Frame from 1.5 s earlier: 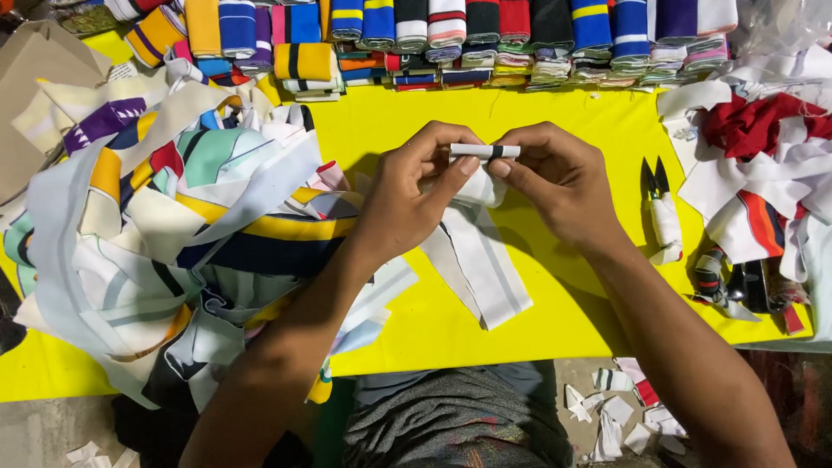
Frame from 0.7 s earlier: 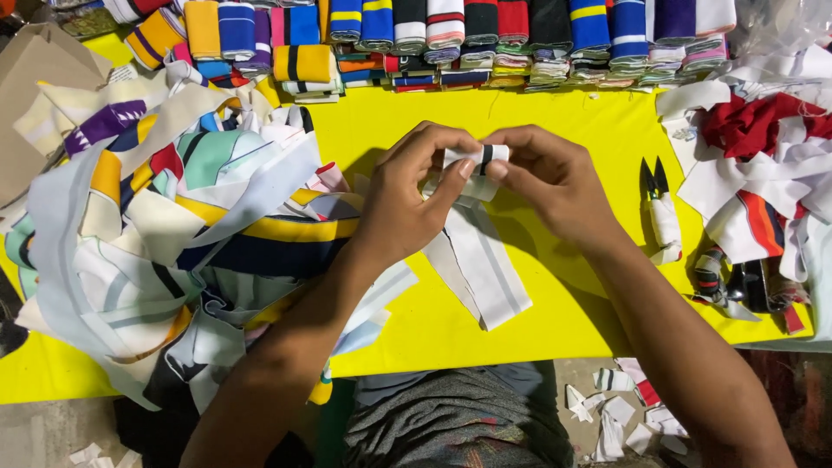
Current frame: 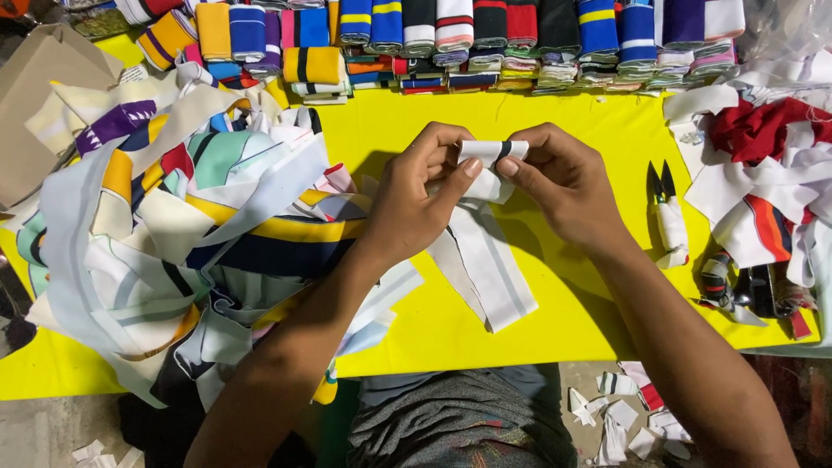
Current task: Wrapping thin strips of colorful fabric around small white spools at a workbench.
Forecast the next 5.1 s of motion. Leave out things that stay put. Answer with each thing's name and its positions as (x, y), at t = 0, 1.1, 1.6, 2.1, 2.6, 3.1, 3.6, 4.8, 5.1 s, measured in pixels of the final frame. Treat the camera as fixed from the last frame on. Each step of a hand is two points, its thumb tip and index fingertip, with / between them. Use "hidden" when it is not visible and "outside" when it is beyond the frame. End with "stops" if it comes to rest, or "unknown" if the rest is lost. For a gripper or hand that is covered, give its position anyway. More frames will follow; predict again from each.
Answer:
right hand: (506, 168)/(499, 151) (499, 170)/(492, 154) (504, 168)/(500, 155) (505, 168)/(501, 152) (511, 166)/(506, 147) (513, 168)/(512, 148) (526, 176)/(509, 154) (497, 179)/(490, 155) (503, 175)/(499, 154)

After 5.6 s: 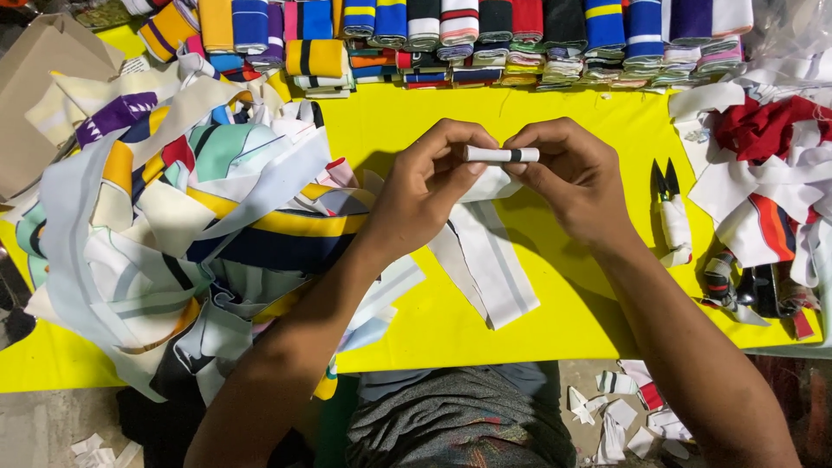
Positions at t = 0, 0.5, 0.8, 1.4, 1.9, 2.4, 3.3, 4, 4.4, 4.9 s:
right hand: (513, 165)/(513, 140) (516, 164)/(500, 131) (509, 166)/(498, 151) (512, 161)/(502, 153) (508, 169)/(503, 152) (513, 162)/(508, 146) (510, 162)/(503, 127) (509, 159)/(503, 140) (506, 165)/(498, 142) (512, 164)/(507, 140)

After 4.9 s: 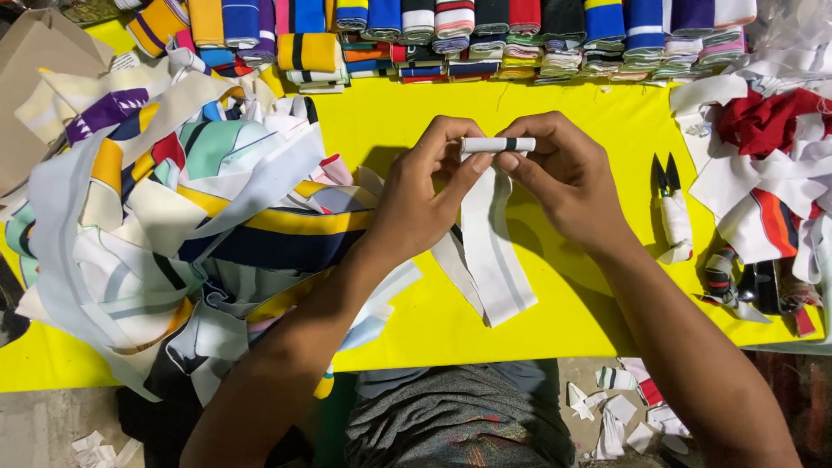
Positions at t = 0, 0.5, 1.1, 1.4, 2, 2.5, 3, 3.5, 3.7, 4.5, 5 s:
left hand: (482, 159)/(482, 139) (470, 149)/(483, 140) (478, 153)/(481, 141) (469, 148)/(473, 134) (469, 152)/(476, 144) (463, 150)/(477, 131) (478, 159)/(483, 143) (477, 156)/(482, 140) (478, 156)/(479, 142) (478, 155)/(479, 139) (468, 156)/(479, 134)
right hand: (509, 160)/(504, 136) (528, 171)/(509, 138) (504, 153)/(499, 132) (490, 165)/(483, 112) (504, 155)/(501, 140) (512, 157)/(509, 134) (512, 155)/(508, 137) (507, 153)/(500, 143) (506, 159)/(496, 150) (511, 157)/(507, 129) (510, 157)/(506, 130)

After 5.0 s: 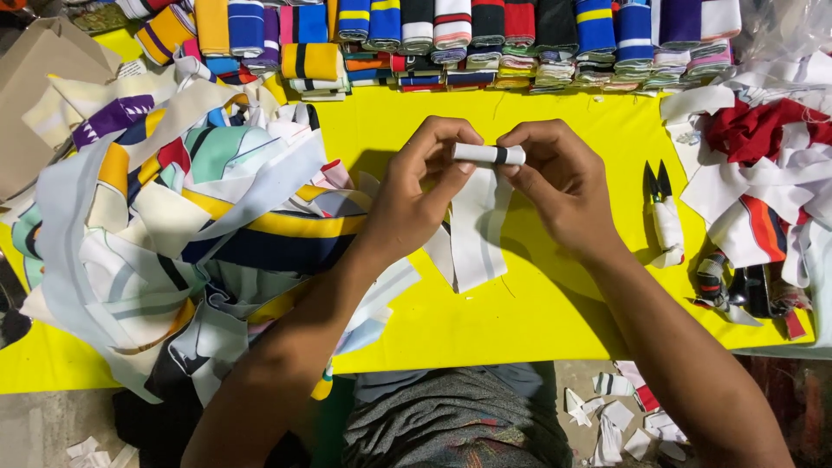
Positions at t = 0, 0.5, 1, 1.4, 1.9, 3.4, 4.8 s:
left hand: (468, 163)/(478, 142) (474, 167)/(477, 145) (473, 161)/(475, 147) (476, 165)/(474, 145) (452, 151)/(480, 145) (470, 160)/(476, 147) (474, 170)/(479, 143)
right hand: (508, 165)/(505, 138) (518, 156)/(503, 119) (506, 160)/(498, 140) (505, 168)/(499, 150) (521, 168)/(513, 145) (497, 167)/(490, 147) (509, 160)/(502, 135)

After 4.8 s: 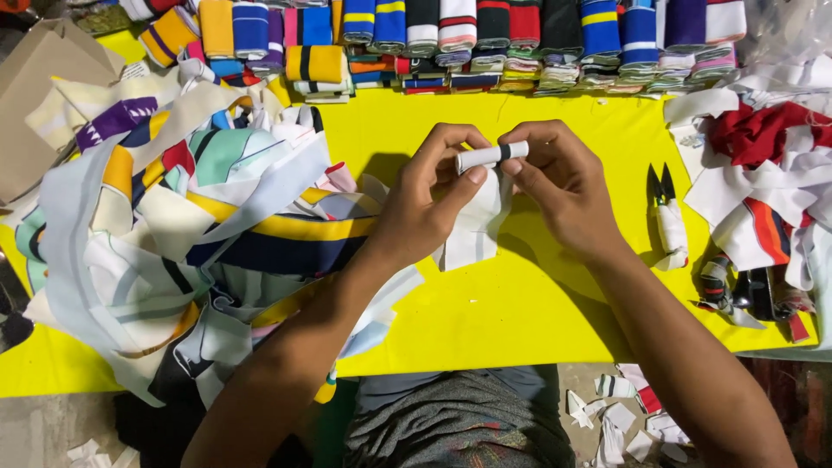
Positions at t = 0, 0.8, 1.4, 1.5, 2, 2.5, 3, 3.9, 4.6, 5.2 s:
left hand: (479, 174)/(484, 146) (478, 171)/(481, 137) (476, 169)/(475, 155) (474, 165)/(473, 156) (479, 164)/(469, 145) (446, 141)/(477, 137) (481, 167)/(475, 123) (471, 163)/(478, 148) (480, 175)/(484, 144) (480, 167)/(476, 128)
right hand: (513, 163)/(507, 138) (507, 169)/(493, 151) (498, 174)/(481, 161) (498, 172)/(482, 158) (506, 169)/(496, 145) (512, 167)/(507, 148) (507, 165)/(502, 140) (503, 166)/(486, 145) (514, 165)/(511, 139) (507, 171)/(499, 147)

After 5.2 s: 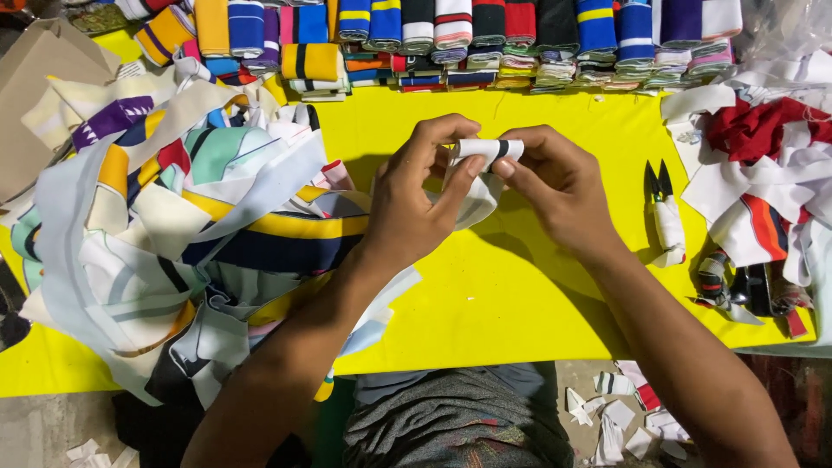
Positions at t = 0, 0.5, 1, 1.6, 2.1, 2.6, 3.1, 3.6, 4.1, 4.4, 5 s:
white fabric strip with black stripe: (487, 159) (533, 130) (501, 151) (489, 163) (486, 168) (483, 165) (475, 159) (482, 161) stops
left hand: (476, 163)/(472, 124) (494, 214)/(460, 212) (499, 203)/(458, 152) (475, 168)/(475, 138) (473, 169)/(475, 146) (469, 169)/(471, 152) (468, 160)/(469, 147) (477, 171)/(476, 150) (439, 149)/(473, 139) (474, 172)/(479, 149) (477, 173)/(472, 157)
right hand: (504, 167)/(496, 143) (573, 111)/(578, 94) (528, 142)/(526, 121) (504, 169)/(502, 144) (510, 175)/(504, 145) (496, 168)/(495, 137) (492, 166)/(480, 126) (501, 167)/(491, 150) (510, 173)/(506, 145) (507, 166)/(499, 128) (496, 174)/(494, 148)

